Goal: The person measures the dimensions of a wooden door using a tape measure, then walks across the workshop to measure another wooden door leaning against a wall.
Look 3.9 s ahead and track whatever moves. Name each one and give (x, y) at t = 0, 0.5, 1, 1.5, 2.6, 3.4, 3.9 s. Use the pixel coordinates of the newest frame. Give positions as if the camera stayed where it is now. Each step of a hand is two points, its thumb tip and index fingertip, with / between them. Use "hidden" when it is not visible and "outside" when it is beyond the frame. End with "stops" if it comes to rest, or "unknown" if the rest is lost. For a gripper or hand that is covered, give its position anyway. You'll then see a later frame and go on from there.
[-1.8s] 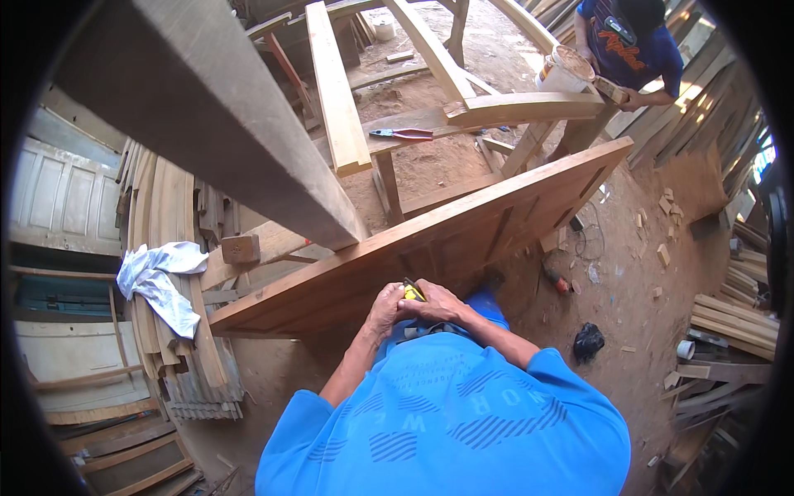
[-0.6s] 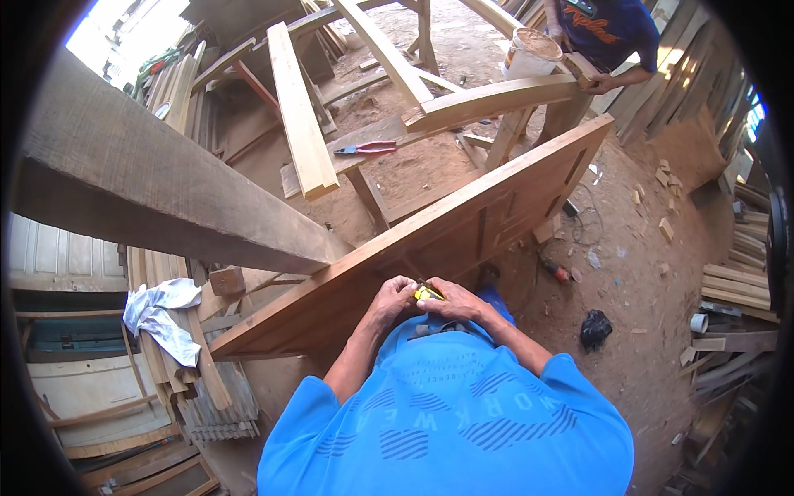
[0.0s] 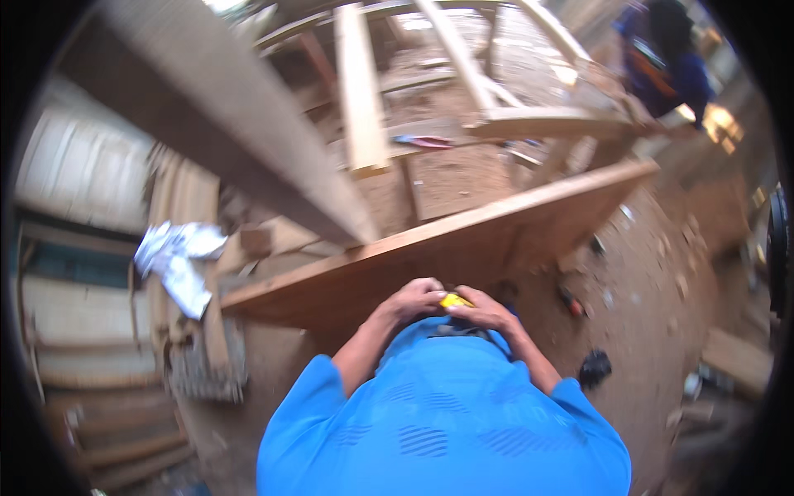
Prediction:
yellow tape measure: (454, 300) (457, 280) (455, 292) (465, 285) (462, 292) (434, 297) (430, 303)
left hand: (443, 295)/(442, 295) (435, 261)/(425, 240) (415, 245)/(418, 229) (414, 244)/(416, 230) (414, 244)/(415, 227) (429, 283)/(442, 282) (433, 303)/(435, 302)
right hand: (448, 309)/(454, 301) (451, 289)/(458, 286) (448, 299)/(458, 297) (455, 292)/(467, 294) (453, 295)/(464, 298) (437, 289)/(448, 292) (434, 298)/(434, 304)

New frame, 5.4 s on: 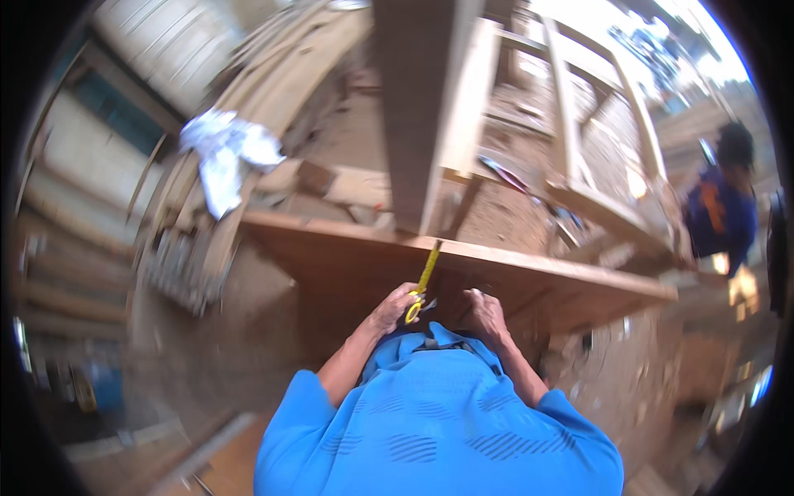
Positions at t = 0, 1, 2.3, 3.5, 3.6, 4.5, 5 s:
yellow tape measure: (414, 308) (285, 380) (196, 378) (168, 420) (174, 423) (192, 420) (184, 431)
left hand: (417, 300)/(423, 291) (284, 379)/(287, 374) (290, 465)/(291, 466) (242, 383)/(239, 380) (234, 374)/(230, 370) (209, 441)/(226, 452) (214, 465)/(222, 474)
right hand: (474, 292)/(466, 300) (275, 393)/(272, 386) (193, 382)/(197, 386) (165, 416)/(172, 419) (171, 418)/(176, 421) (188, 419)/(195, 423) (182, 430)/(186, 432)

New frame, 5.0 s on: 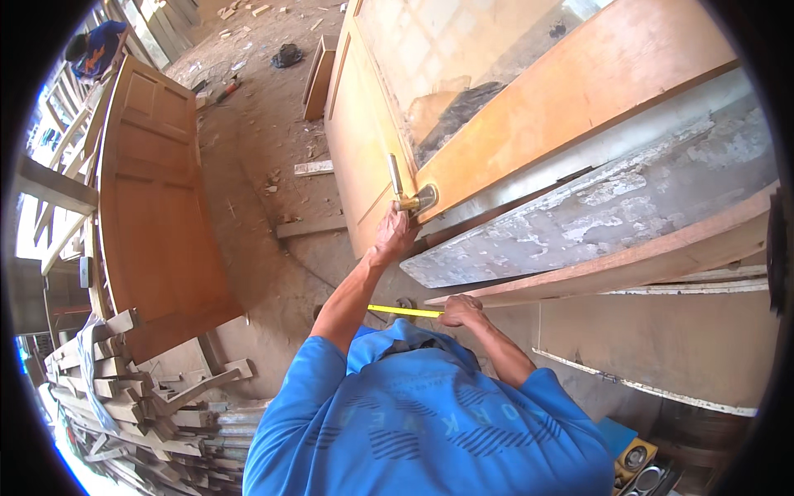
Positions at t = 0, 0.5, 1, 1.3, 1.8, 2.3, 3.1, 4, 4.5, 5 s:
yellow tape measure: (448, 314) (437, 305) (407, 309) (404, 312) (402, 267) (389, 245) (400, 237) (389, 189) (409, 185) (406, 200)
left hand: (416, 227)/(408, 204) (412, 227)/(402, 209) (374, 299)/(380, 305) (356, 301)/(358, 303) (321, 330)/(326, 334) (323, 374)/(330, 379) (316, 375)/(321, 378) (320, 362)/(322, 364) stops
right hand: (443, 316)/(451, 311) (433, 309)/(439, 303) (397, 317)/(407, 308) (389, 322)/(396, 316) (397, 274)/(407, 266) (394, 251)/(395, 242) (401, 241)/(406, 232) (391, 194)/(395, 187) (412, 188)/(415, 177) (410, 207)/(417, 201)

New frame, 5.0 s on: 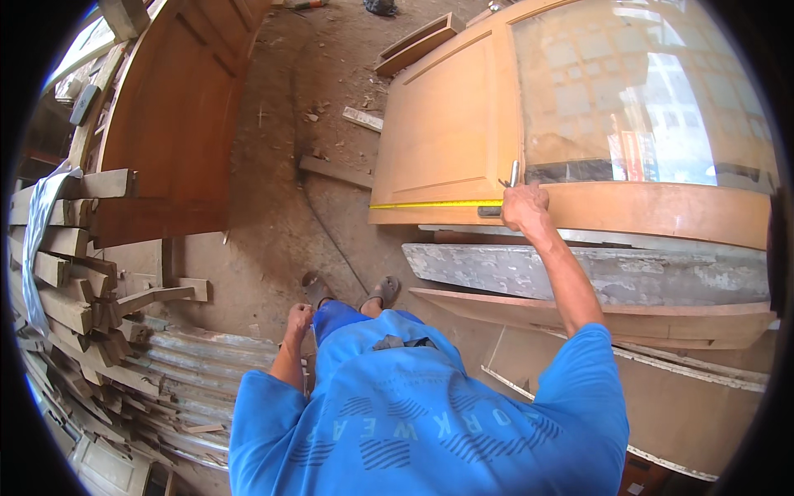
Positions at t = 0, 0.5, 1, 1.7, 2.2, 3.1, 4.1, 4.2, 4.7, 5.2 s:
yellow tape measure: (510, 203) (500, 210) (485, 211) (489, 216) (502, 218) (492, 221) (478, 222) (477, 223) (508, 230) (458, 224)
left hand: (310, 305)/(312, 310) (304, 303)/(306, 308) (341, 335)/(342, 337) (338, 330)/(339, 332) (333, 333)/(338, 339) (337, 329)/(338, 331) (338, 327)/(339, 330) (339, 327)/(340, 330) (338, 318)/(338, 321) (328, 343)/(331, 345)
right hand: (514, 210)/(515, 208) (503, 215)/(506, 212) (488, 215)/(490, 212) (495, 218)/(495, 210) (508, 224)/(507, 215) (498, 226)/(495, 216) (484, 230)/(483, 219) (484, 230)/(483, 219) (509, 235)/(512, 229) (463, 233)/(462, 221)

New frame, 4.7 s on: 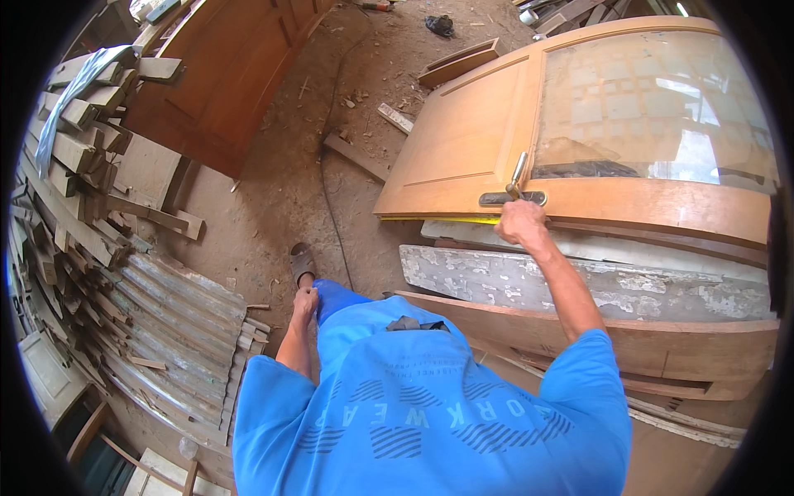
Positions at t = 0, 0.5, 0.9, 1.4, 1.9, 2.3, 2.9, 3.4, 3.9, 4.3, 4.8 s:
yellow tape measure: (506, 222) (458, 212) (449, 208) (472, 218) (523, 221) (522, 211) (524, 210) (524, 212) (529, 211) stops
left hand: (315, 287)/(314, 292) (297, 311)/(299, 315) (293, 308)/(296, 311) (283, 290)/(285, 296) (290, 274)/(292, 281) (309, 301)/(309, 308) (304, 293)/(305, 298) (301, 283)/(302, 288) (306, 288)/(307, 292) (312, 290)/(311, 294) (311, 308)/(312, 313)
right hand: (506, 225)/(510, 223) (461, 221)/(463, 212) (453, 214)/(455, 208) (475, 229)/(479, 223) (521, 232)/(522, 224) (522, 222)/(521, 214) (521, 219)/(522, 214) (523, 221)/(522, 215) (528, 217)/(528, 215) stops

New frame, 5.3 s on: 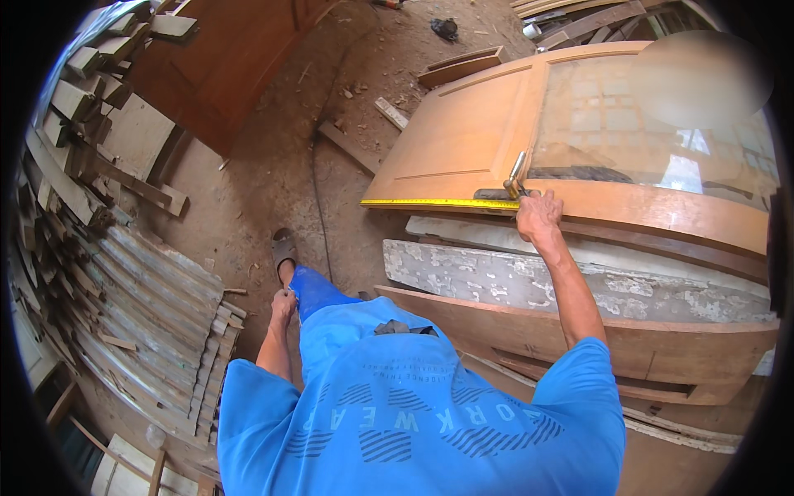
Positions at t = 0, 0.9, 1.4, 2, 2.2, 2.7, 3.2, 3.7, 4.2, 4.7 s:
yellow tape measure: (526, 203) (526, 204) (527, 204) (526, 204) (526, 203) (525, 205) (502, 211) (422, 299) (423, 324) (410, 307)
left hand: (290, 292)/(291, 296) (294, 288)/(294, 293) (292, 285)/(292, 290) (288, 283)/(288, 288) (287, 284)/(287, 288) (287, 282)/(287, 288) (332, 260)/(329, 259) (357, 256)/(353, 252) (388, 254)/(378, 258) (379, 275)/(379, 281)
right hand: (526, 215)/(527, 211) (525, 215)/(526, 211) (525, 216)/(526, 211) (526, 215)/(527, 210) (526, 215)/(527, 209) (527, 212)/(527, 209) (505, 214)/(505, 209) (423, 301)/(427, 300) (422, 323)/(423, 324) (409, 311)/(409, 305)

